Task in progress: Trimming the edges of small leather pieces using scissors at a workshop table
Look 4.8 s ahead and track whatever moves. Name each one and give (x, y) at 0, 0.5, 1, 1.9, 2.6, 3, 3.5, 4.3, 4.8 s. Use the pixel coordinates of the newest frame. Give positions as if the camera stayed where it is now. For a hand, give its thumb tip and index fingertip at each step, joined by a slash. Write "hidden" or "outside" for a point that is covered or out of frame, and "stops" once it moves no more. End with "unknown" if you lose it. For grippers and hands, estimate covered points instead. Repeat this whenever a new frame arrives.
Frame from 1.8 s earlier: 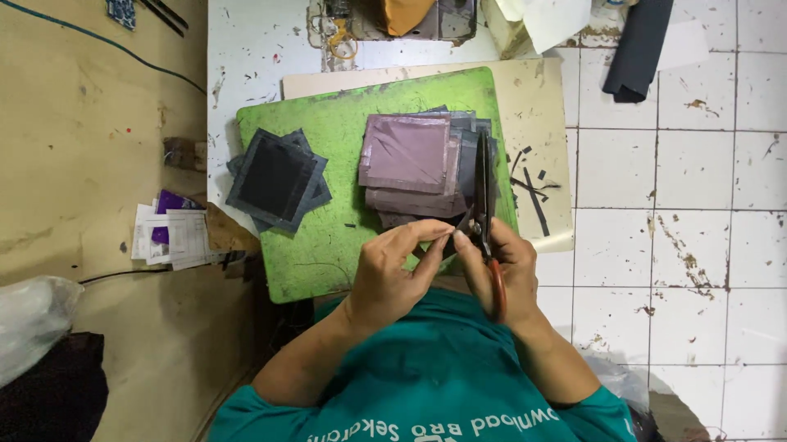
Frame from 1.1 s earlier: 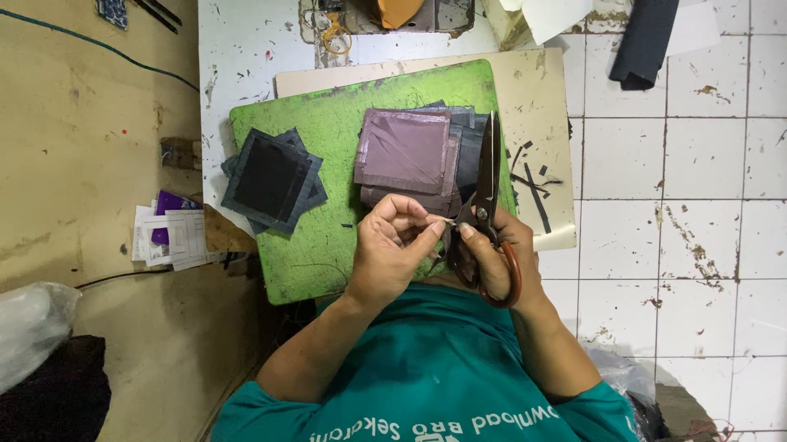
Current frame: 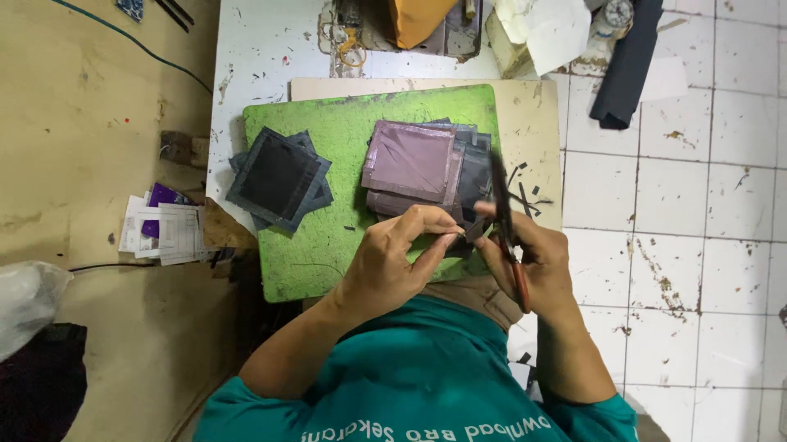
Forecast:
large scissors with orange-brown handles: (508, 236) (509, 241) (472, 319) (476, 317) (499, 318) (475, 313) (474, 313) (473, 314) (529, 227)
brown leather square: (465, 238) (466, 231) (466, 239) (461, 239) (468, 241) (470, 250) (466, 244) (453, 251) (455, 275)
left hand: (454, 234)/(455, 222) (440, 236)/(465, 231) (430, 246)/(444, 245) (442, 237)/(439, 239) (435, 233)/(461, 228) (444, 235)/(450, 241) (445, 232)/(433, 227) (442, 233)/(425, 232) (450, 255)/(443, 242)
right hand: (478, 237)/(480, 209) (474, 242)/(475, 231) (507, 327)/(445, 340) (515, 319)/(452, 342) (542, 333)/(467, 334) (512, 310)/(449, 337) (513, 314)/(449, 339) (507, 320)/(454, 337) (493, 237)/(492, 230)

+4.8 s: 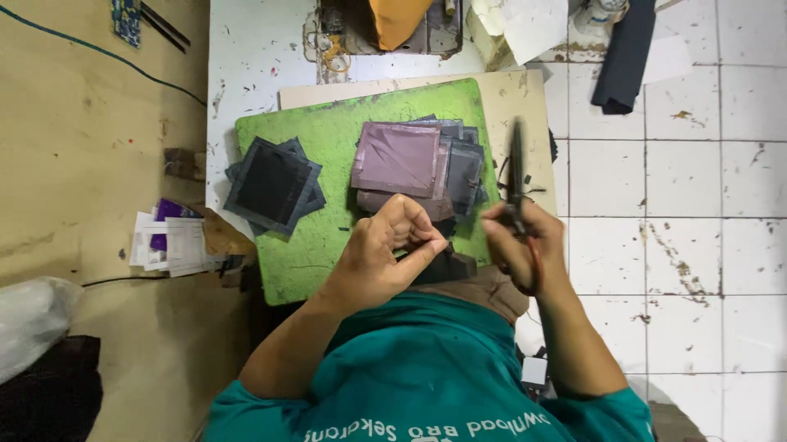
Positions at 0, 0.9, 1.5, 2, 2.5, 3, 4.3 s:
large scissors with orange-brown handles: (516, 211) (486, 231) (479, 323) (481, 323) (497, 284) (506, 277) (497, 230)
brown leather square: (443, 263) (434, 280) (436, 278) (438, 277) (440, 274) (444, 279) (422, 243)
left hand: (437, 244)/(428, 231) (448, 253)/(451, 240) (446, 252)/(445, 238) (445, 253)/(446, 238) (443, 252)/(448, 238) (445, 251)/(449, 242) (394, 213)/(394, 215)
right hand: (481, 224)/(481, 217) (464, 241)/(458, 240) (458, 302)/(455, 272) (460, 301)/(454, 284) (488, 286)/(472, 280) (476, 286)/(477, 282) (469, 242)/(467, 245)

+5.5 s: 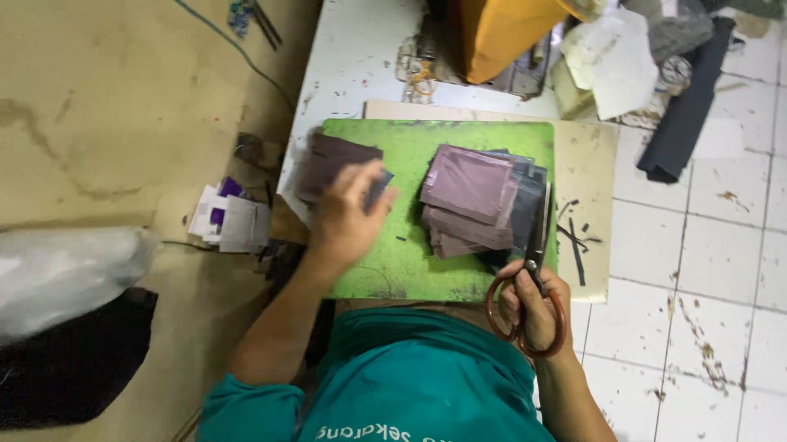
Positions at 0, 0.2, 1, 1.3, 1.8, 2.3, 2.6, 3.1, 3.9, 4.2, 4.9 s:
large scissors with orange-brown handles: (532, 264) (537, 271) (563, 242) (560, 233) (479, 250) (485, 249) (489, 250) (483, 260) (491, 252) (499, 250) (477, 314)
creased mauve-brown leather square: (466, 184) (468, 183) (496, 225) (493, 222) (482, 213) (480, 211) (479, 211) (480, 212) (482, 211) (484, 212) (486, 206)
left hand: (399, 195)/(383, 167) (452, 193)/(425, 167) (451, 232)/(443, 224) (447, 254)/(446, 228) (451, 261)/(456, 251) (460, 256)/(464, 255) (456, 252)/(464, 258) (466, 256)/(468, 257) (470, 256)/(471, 259) (464, 251)/(469, 257) (452, 245)/(457, 251)
right hand: (521, 270)/(503, 273) (525, 278)/(505, 278) (527, 246)/(530, 246) (525, 235)/(530, 235) (456, 255)/(470, 249) (461, 249)/(464, 248) (470, 251)/(468, 250) (470, 263)/(466, 250) (477, 256)/(471, 249) (479, 252)/(477, 248) (502, 312)/(456, 333)

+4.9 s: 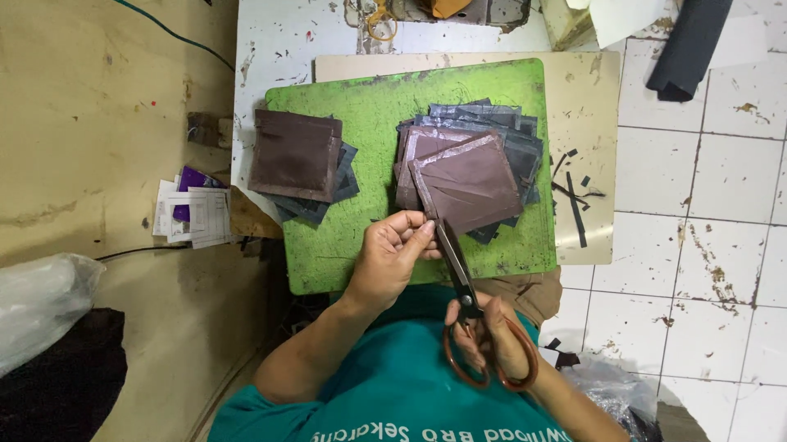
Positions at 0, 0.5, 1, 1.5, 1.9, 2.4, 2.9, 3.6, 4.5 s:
large scissors with orange-brown handles: (467, 301) (463, 294) (484, 293) (567, 292) (565, 282) (561, 229) (530, 207) (486, 246) (482, 309)
creased mauve-brown leather square: (465, 183) (471, 183) (473, 181) (473, 181) (487, 197) (476, 227) (446, 208) (474, 189) (484, 186)
left hand: (434, 227)/(439, 233) (433, 227)/(424, 218) (418, 234)/(422, 237) (547, 207)/(556, 174) (477, 206)/(470, 138) (463, 232)/(433, 194) (441, 219)/(417, 191) (452, 229)/(456, 225) (458, 233)/(463, 234)
right hand: (494, 299)/(447, 322) (480, 301)/(443, 312) (495, 308)/(462, 309) (596, 303)/(531, 291) (582, 289)/(527, 283) (529, 234)/(519, 231) (488, 217)/(496, 223) (471, 251)/(475, 239) (514, 314)/(459, 328)

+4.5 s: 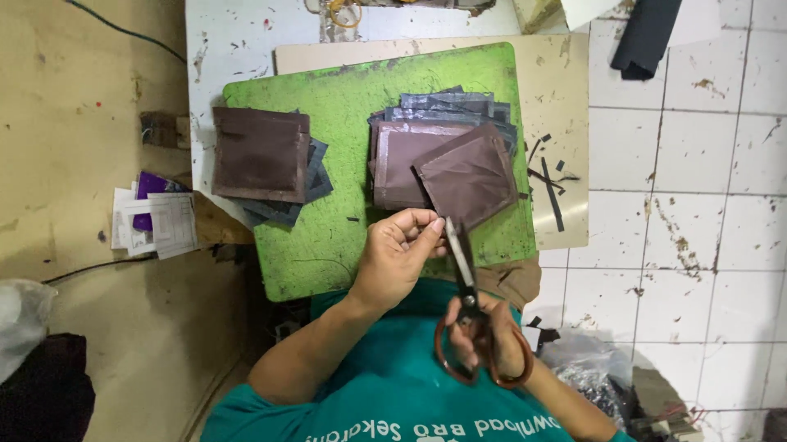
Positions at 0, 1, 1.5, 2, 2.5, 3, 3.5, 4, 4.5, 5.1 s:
large scissors with orange-brown handles: (470, 301) (472, 297) (475, 291) (505, 288) (485, 230) (501, 228) (498, 234) (497, 236) (500, 231) (511, 218)
creased mauve-brown leather square: (466, 177) (481, 168) (482, 175) (484, 192) (473, 210) (480, 210) (479, 210) (475, 215) (471, 220) (473, 229)
left hand: (442, 225)/(447, 227) (450, 220)/(452, 222) (449, 228)/(448, 224) (443, 218)/(444, 231) (447, 218)/(452, 205) (446, 221)/(458, 210) (449, 222)/(460, 215) stops
right hand: (503, 304)/(447, 322) (507, 298)/(448, 318) (505, 292)/(453, 308) (484, 301)/(475, 290) (454, 218)/(468, 219) (461, 222)/(483, 221) (461, 225)/(481, 224) (461, 226)/(475, 224) (466, 217)/(481, 226) (465, 212)/(482, 213)

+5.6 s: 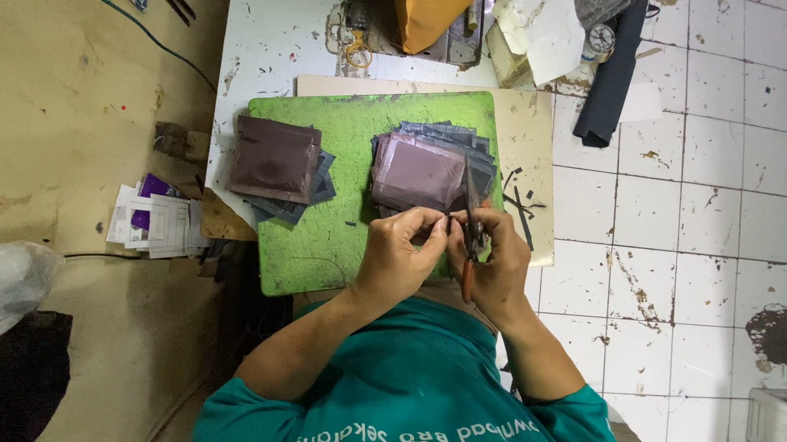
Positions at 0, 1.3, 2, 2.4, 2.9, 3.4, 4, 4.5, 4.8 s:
large scissors with orange-brown handles: (472, 233) (475, 233) (530, 269) (523, 265) (487, 181) (524, 234) (491, 328) (489, 324) (487, 322)
creased mauve-brown leather square: (460, 207) (460, 220) (446, 210) (475, 237) (430, 176) (459, 222) (463, 216) stops
left hand: (439, 219)/(446, 223) (442, 227)/(449, 226) (413, 245)/(417, 243) (452, 277)/(449, 274) (415, 231)/(411, 212) (451, 264)/(454, 264) (458, 253)/(461, 251) stops
right hand: (459, 226)/(468, 221) (463, 227)/(471, 225) (498, 278)/(502, 265) (506, 270)/(497, 266) (467, 192)/(469, 180) (494, 244)/(494, 238) (525, 318)/(470, 342) (524, 316)/(466, 343) (521, 318)/(464, 338)

